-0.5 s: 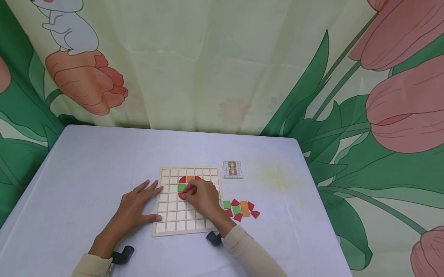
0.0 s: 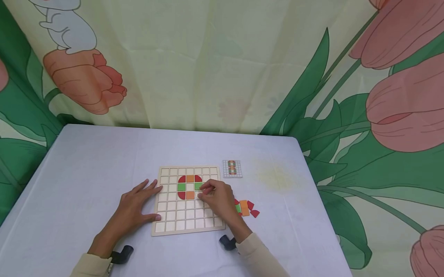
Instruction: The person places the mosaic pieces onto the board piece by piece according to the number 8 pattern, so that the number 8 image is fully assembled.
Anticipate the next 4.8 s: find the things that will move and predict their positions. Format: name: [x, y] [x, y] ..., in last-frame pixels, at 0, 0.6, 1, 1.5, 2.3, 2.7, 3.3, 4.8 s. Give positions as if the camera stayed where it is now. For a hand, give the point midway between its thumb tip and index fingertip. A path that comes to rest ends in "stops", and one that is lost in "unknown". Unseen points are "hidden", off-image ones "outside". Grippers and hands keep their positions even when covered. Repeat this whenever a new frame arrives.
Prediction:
red quarter-circle tile: [236, 202] [236, 202] [236, 202] [234, 201] [225, 194] [226, 191] [222, 192] [198, 194]
right hand: [200, 193] [228, 194] [237, 200] [237, 201] [227, 195] [226, 194] [222, 192] [203, 194]

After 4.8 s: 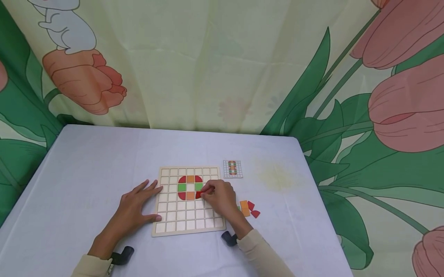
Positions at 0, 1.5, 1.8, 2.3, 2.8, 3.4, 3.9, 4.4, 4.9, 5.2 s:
red quarter-circle tile: [228, 213] [228, 213] [228, 213] [228, 213] [228, 213] [228, 213] [229, 213] [230, 211] [224, 206] [220, 204]
right hand: [203, 194] [199, 196] [199, 196] [215, 193] [232, 201] [231, 213] [231, 216] [231, 214] [223, 209] [220, 206]

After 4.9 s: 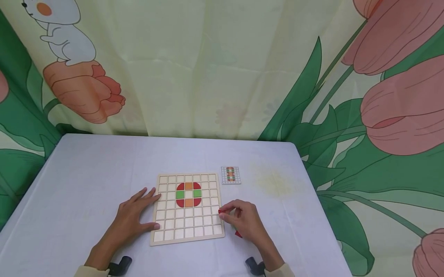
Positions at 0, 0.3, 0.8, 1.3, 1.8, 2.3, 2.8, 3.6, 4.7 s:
red quarter-circle tile: [222, 212] [218, 210] [208, 207] [195, 213] [185, 213] [182, 211] stops
right hand: [221, 215] [219, 211] [211, 207] [197, 211] [188, 212] [184, 210] [181, 212] [182, 213] [227, 206]

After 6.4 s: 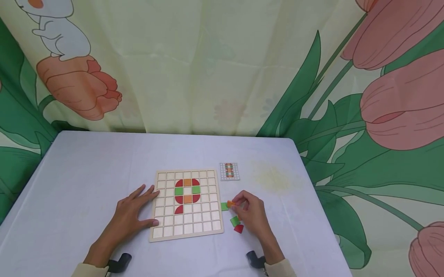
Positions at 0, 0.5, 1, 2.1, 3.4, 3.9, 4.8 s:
orange square tile: [231, 204] [215, 205] [197, 206] [187, 208] stops
right hand: [234, 205] [217, 206] [200, 208] [190, 210] [229, 203] [243, 204] [250, 210]

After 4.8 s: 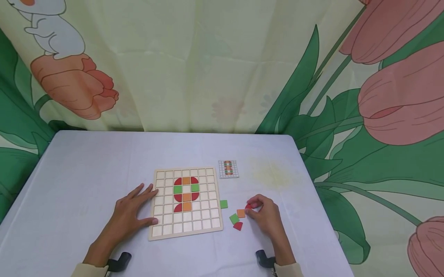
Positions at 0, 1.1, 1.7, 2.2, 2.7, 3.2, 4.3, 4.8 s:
red quarter-circle tile: [249, 207] [252, 210] [250, 208] [222, 206] [210, 206] [205, 208] [202, 207] [203, 202]
right hand: [249, 207] [251, 212] [248, 211] [222, 210] [209, 208] [204, 210] [203, 207] [203, 205]

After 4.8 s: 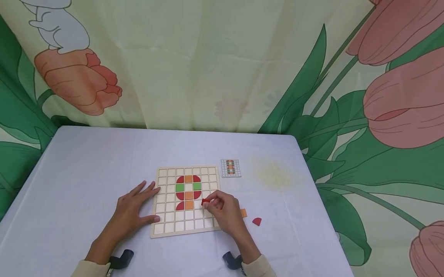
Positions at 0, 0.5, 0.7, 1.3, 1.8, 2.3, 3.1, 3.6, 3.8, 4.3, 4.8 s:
red quarter-circle tile: [205, 201] [200, 202] [200, 208] [200, 208] [200, 201] [199, 203] stops
right hand: [205, 204] [204, 203] [205, 204] [201, 210] [201, 202] [201, 204] [200, 205] [200, 205] [202, 203] [227, 202] [243, 206]

